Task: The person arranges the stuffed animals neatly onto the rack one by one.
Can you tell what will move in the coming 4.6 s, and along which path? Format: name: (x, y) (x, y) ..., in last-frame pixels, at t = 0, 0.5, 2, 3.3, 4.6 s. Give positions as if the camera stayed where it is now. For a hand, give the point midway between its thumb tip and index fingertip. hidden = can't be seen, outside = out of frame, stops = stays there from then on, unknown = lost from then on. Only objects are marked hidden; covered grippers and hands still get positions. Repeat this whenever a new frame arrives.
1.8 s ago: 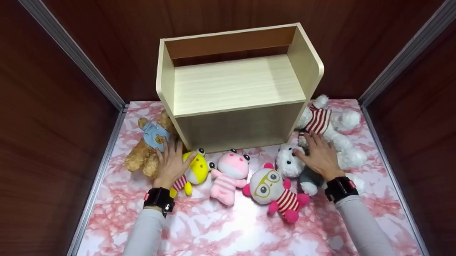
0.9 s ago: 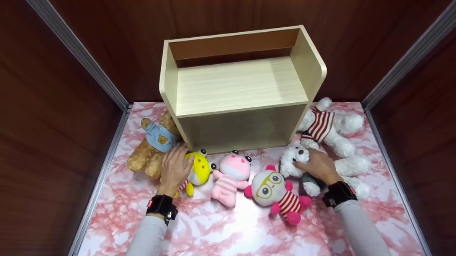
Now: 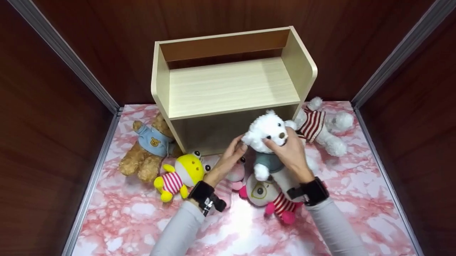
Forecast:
white teddy bear in green shirt: (271, 156) (246, 156) (245, 149) (254, 122) (254, 119)
left hand: (248, 137) (229, 136) (227, 127) (238, 154) (239, 156)
right hand: (275, 133) (264, 138) (258, 148) (266, 121) (265, 119)

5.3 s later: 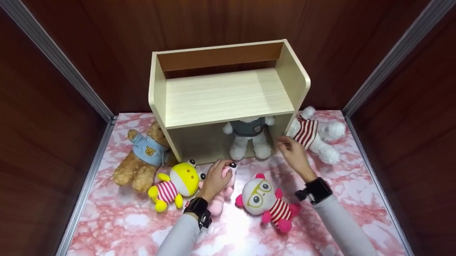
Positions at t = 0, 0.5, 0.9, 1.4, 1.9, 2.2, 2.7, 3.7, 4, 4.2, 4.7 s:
white teddy bear in red striped sweater: (305, 132) (305, 132) (305, 132) (306, 132) (306, 140) (311, 144) (322, 146) (326, 143) (314, 147) (297, 149) (266, 154)
left hand: (234, 163) (231, 164) (228, 163) (224, 163) (225, 161) (224, 160) (221, 157) (221, 150) (224, 148) (225, 146) (236, 148)
right hand: (282, 139) (308, 128) (310, 122) (313, 125) (313, 140) (317, 146) (325, 147) (328, 138) (316, 139) (300, 143) (269, 147)

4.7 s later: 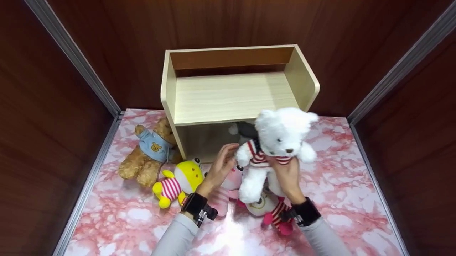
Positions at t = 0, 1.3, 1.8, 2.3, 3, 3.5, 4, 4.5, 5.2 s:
white teddy bear in green shirt: (247, 131) (247, 131) (247, 131) (247, 131) (257, 129) stops
white teddy bear in red striped sweater: (271, 156) (238, 159) (226, 162) (218, 158) (217, 156) (214, 136) (215, 133) (227, 134) (225, 134)
left hand: (241, 149) (238, 156) (223, 158) (216, 156) (217, 153) (211, 135) (212, 128) (226, 132) (226, 137)
right hand: (275, 149) (246, 162) (251, 164) (255, 143) (247, 146) (250, 144) stops

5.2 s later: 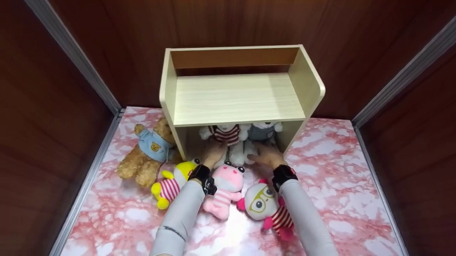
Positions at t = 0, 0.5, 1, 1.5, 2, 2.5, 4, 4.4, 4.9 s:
brown teddy bear in blue shirt: (152, 146) (152, 146) (152, 146) (152, 146) (156, 150) (145, 151) hidden (209, 162) (223, 160)
left hand: (226, 138) (219, 145) (184, 151) (140, 135) (157, 151) (144, 149) unknown
right hand: (253, 147) (259, 148) (264, 151) (268, 157) (271, 160) (277, 159) (271, 151) (249, 157) (240, 162)

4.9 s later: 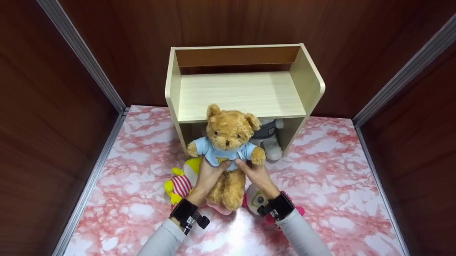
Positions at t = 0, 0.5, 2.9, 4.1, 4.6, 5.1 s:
brown teddy bear in blue shirt: (226, 156) (230, 159) (212, 135) (209, 131) (204, 131) (204, 130)
left hand: (229, 151) (230, 158) (211, 134) (209, 127) (224, 138) (222, 140)

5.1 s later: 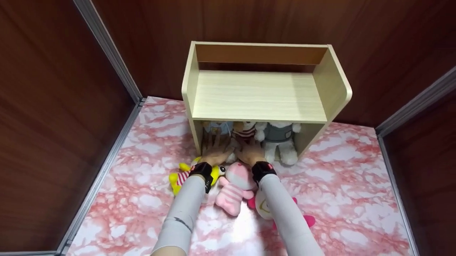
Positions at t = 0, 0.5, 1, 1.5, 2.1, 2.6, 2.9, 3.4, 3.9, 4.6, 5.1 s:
pink and white panda plush with yellow glasses: (266, 209) (266, 209) (266, 209) (278, 212) (282, 200) (280, 195) (273, 184) (270, 172) (266, 168) (289, 147) (302, 126)
left hand: (234, 139) (234, 139) (232, 142) (232, 143) (233, 143) (241, 152) (248, 150) (259, 150) (255, 144) (250, 154) (248, 163)
right hand: (238, 139) (257, 149) (283, 174) (276, 198) (284, 184) (282, 179) (279, 168) (278, 160) (272, 165) (293, 148) (304, 126)

